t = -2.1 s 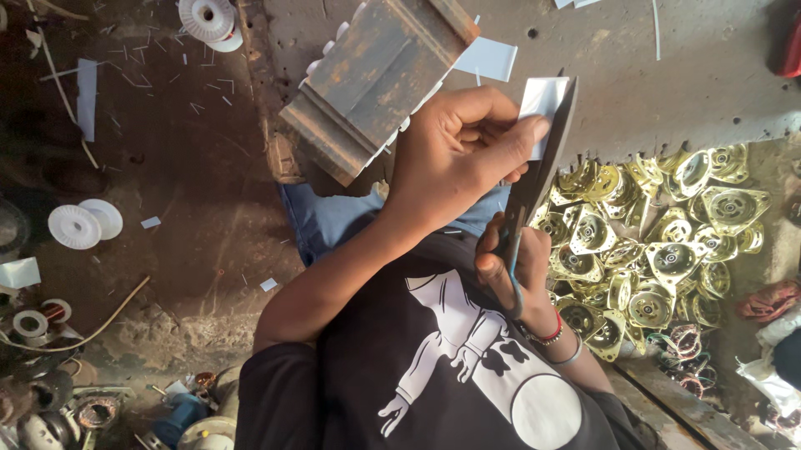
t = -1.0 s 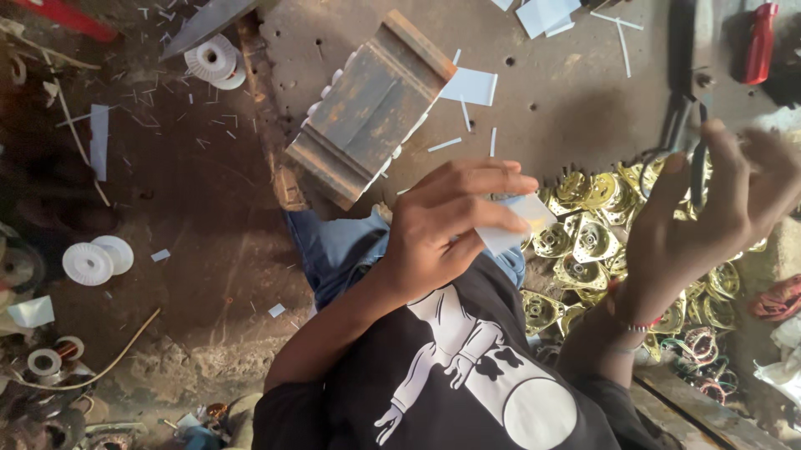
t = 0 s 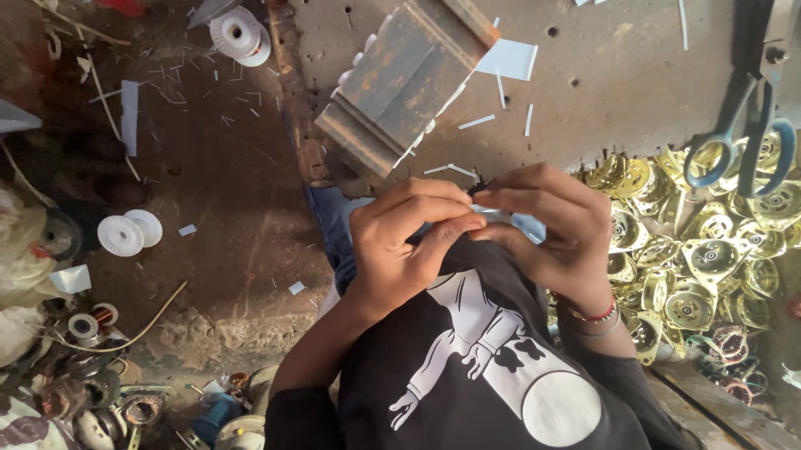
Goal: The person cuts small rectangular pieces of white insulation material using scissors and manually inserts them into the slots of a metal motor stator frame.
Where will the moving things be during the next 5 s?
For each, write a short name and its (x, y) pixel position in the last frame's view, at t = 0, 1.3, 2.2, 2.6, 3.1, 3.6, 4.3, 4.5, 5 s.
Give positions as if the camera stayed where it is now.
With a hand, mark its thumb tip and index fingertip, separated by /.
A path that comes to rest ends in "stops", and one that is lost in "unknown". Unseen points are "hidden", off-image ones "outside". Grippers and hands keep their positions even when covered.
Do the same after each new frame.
large scissors with blue handles: (768, 65) (768, 65) (768, 65) (768, 65) (755, 68) (721, 158) (577, 242) (572, 255) (565, 245)
small white insulation piece: outside outside outside outside outside (570, 43) (570, 114) (546, 135) (571, 151)
left hand: (476, 216)/(467, 211) (359, 48)/(363, 50) (349, 67)/(350, 54) (349, 81)/(351, 63) (401, 188)/(371, 169) (573, 63)/(585, 14) (581, 97)/(578, 94) (533, 118)/(563, 92) (562, 155)/(575, 129)
right hand: (473, 228)/(486, 193) (438, 148)/(444, 133) (428, 114)/(449, 113) (563, 57)/(560, 22) (725, 148)/(736, 124) (660, 220)/(697, 192) (603, 320)/(539, 276) (587, 305)/(535, 291) (563, 309)/(535, 278)

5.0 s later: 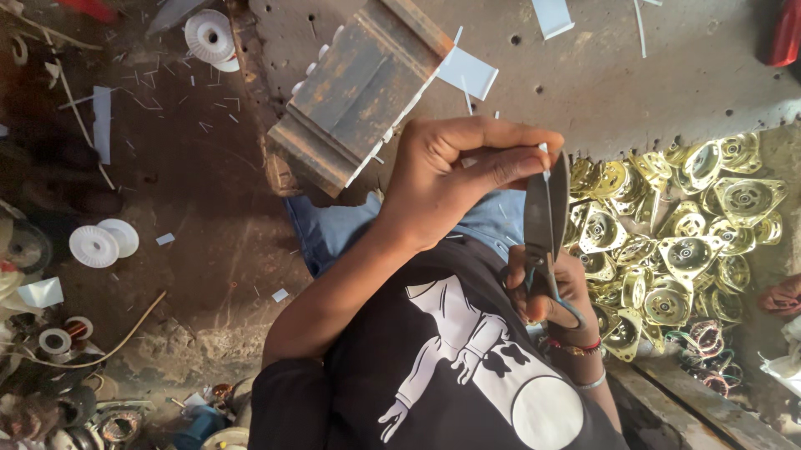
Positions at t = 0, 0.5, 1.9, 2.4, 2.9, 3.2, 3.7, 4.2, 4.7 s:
large scissors with blue handles: (542, 250) (583, 256) (533, 253) (527, 254) (610, 232) (716, 93) (727, 78) stops
small white insulation piece: (543, 159) (527, 165) (503, 143) (510, 156) (509, 147) (524, 184) (526, 186) (548, 202) (515, 197)
left hand: (534, 162)/(547, 137) (525, 147)/(515, 129) (500, 145)/(515, 123) (506, 159)/(518, 136) (502, 150)/(529, 116) (504, 191)/(513, 191) (516, 228)/(501, 166) (508, 213)/(513, 164) (489, 193)/(495, 178)
right hand: (543, 312)/(517, 281) (552, 310)/(544, 277) (545, 314)/(512, 290) (525, 320)/(508, 291) (555, 268)/(577, 242) (697, 166)/(714, 143) (562, 197)/(564, 195) (568, 207)/(571, 200) (549, 201)/(550, 191)

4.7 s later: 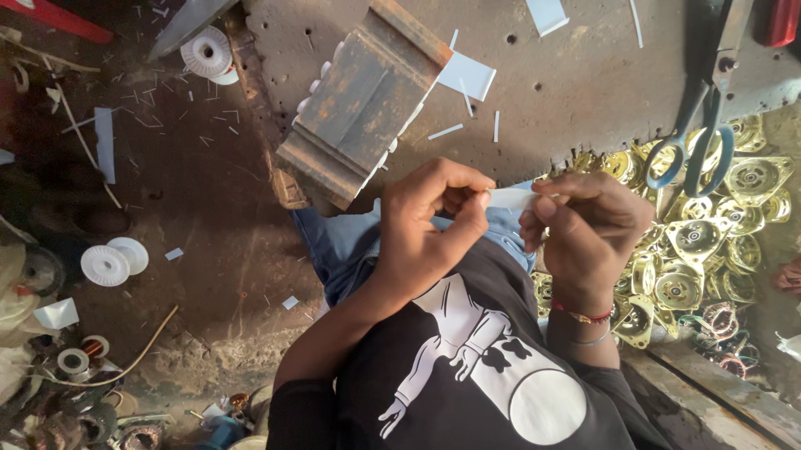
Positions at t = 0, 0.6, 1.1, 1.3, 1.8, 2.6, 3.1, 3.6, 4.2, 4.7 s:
small white insulation piece: (511, 199) (469, 224) (403, 148) (403, 155) (397, 155) (393, 150) (394, 147) (399, 146) (390, 151) (384, 152)
left hand: (484, 196)/(490, 181) (450, 219)/(438, 211) (281, 224)/(275, 219) (290, 214)/(284, 204) (291, 187)/(306, 93) (283, 186)/(307, 95) (280, 186)/(309, 96) (267, 120)/(311, 90) (327, 95)/(328, 94) (323, 99)/(325, 92)
right hand: (546, 201)/(547, 190) (458, 243)/(468, 207) (412, 155)/(418, 148) (412, 154)/(417, 147) (406, 155)/(415, 153) (408, 161)/(414, 158) (386, 169)/(406, 148) (413, 144)/(427, 137) (404, 143)/(410, 144) (400, 155)/(410, 156)

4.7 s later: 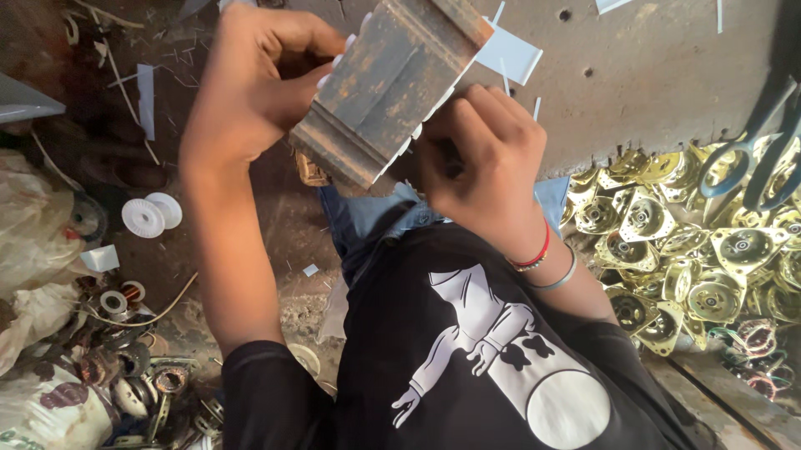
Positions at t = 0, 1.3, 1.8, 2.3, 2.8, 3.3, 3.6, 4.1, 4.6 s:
large scissors with blue handles: (783, 98) outside (721, 186) (679, 205) (582, 243) (570, 237) (591, 237) (592, 250) (568, 243)
small white insulation piece: (611, 5) outside (655, 55) (662, 61) (559, 113) (572, 132) (567, 122) (565, 109) (565, 127)
left hand: (355, 71)/(358, 64) (618, 33)/outside (623, 64)/(671, 28) (641, 74)/(656, 23) (543, 116)/(569, 93) (560, 139)/(580, 115) (571, 126)/(591, 86) (557, 112)/(575, 89) (552, 133)/(578, 99)
right hand: (432, 137)/(442, 139) (741, 168)/(788, 143) (646, 216)/(639, 221) (646, 259)/(611, 238) (622, 315)/(547, 279) (555, 301)/(544, 267) (560, 305)/(553, 269) (608, 323)/(554, 279) (585, 312)/(541, 281)

